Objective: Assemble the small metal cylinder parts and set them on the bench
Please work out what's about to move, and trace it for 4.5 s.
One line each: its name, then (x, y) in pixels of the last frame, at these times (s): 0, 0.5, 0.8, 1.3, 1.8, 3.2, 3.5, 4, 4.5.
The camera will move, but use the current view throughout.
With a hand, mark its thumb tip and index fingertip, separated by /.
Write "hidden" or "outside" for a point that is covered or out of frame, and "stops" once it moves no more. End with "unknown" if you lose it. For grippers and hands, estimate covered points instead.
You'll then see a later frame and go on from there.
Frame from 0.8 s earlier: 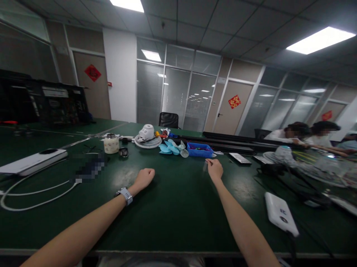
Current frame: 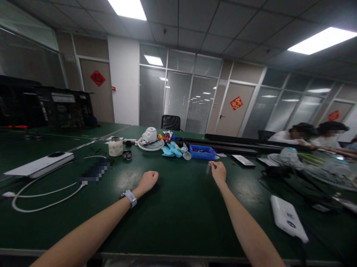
small metal cylinder: (221, 170) (221, 170) (222, 170) (186, 180) (169, 187) (175, 183) (175, 185) (219, 164) (221, 173)
left hand: (156, 175)/(155, 181) (157, 176)/(155, 182) (157, 176)/(156, 183) (158, 176)/(157, 183) (171, 179)/(170, 175) (163, 171)/(162, 177) stops
right hand: (213, 162)/(211, 162) (218, 164)/(225, 160) (217, 170)/(220, 172) (181, 185)/(184, 181) (164, 193)/(168, 192) (171, 189)/(172, 182) (172, 183)/(174, 184) (213, 162)/(216, 162) (218, 171)/(222, 168)

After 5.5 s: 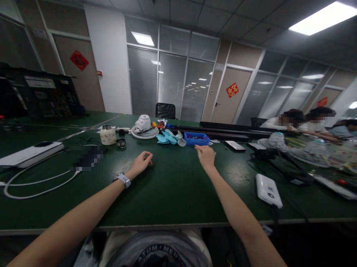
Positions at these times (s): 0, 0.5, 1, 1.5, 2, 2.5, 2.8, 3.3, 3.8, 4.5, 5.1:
small metal cylinder: (203, 153) (203, 153) (203, 153) (202, 153) (168, 162) (164, 166) (164, 166) (164, 165) (166, 166) (193, 153) (198, 153)
left hand: (153, 155)/(152, 156) (154, 156)/(152, 157) (154, 156)/(153, 157) (155, 157)/(153, 158) (164, 161)/(161, 154) (166, 161)/(163, 154) (159, 163)/(156, 155) (160, 161)/(158, 159) (155, 158)/(157, 158) (151, 161)/(154, 164) (151, 161)/(152, 164)
right hand: (196, 150)/(194, 148) (215, 151)/(214, 149) (214, 151)/(213, 150) (201, 151)/(205, 151) (167, 166)/(171, 163) (162, 170)/(166, 165) (162, 170)/(166, 165) (160, 172)/(165, 165) (162, 171)/(166, 166) (188, 153)/(190, 152) (187, 154)/(194, 146)

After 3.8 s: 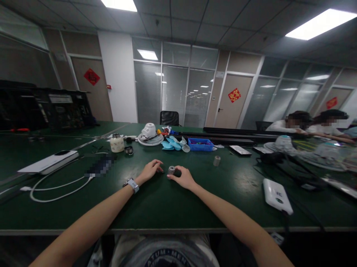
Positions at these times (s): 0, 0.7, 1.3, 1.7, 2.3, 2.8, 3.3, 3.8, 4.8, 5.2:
small metal cylinder: (217, 160) (217, 160) (217, 160) (217, 160) hidden hidden hidden hidden (199, 153) (168, 172)
small metal cylinder: (171, 171) (197, 158) (201, 158) (205, 158) stops
tiny dark metal part: hidden hidden (162, 173) (162, 173) (208, 154) (207, 154) hidden hidden hidden hidden
left hand: (161, 163)/(163, 164) (157, 166)/(160, 169) (157, 167)/(158, 170) (158, 166)/(158, 170) (158, 166)/(159, 172) (158, 167)/(159, 172) (158, 166)/(159, 171) (159, 167)/(159, 172) (160, 167)/(161, 173) (163, 161)/(165, 156)
right hand: (168, 175)/(171, 171) (192, 158)/(194, 157) (192, 159)/(198, 151) (161, 176)/(161, 173) (210, 153)/(210, 153) (209, 153)/(208, 153) (207, 153)/(207, 152) (211, 153)/(215, 150) (195, 157)/(199, 156) (164, 178)/(168, 176)

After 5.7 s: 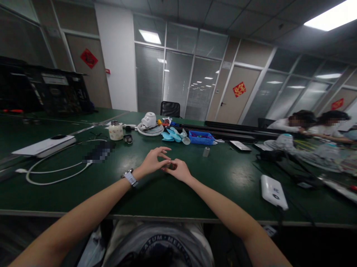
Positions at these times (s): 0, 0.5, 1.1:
left hand: (170, 161)/(171, 150) (169, 160)/(169, 152) (162, 157)/(161, 152)

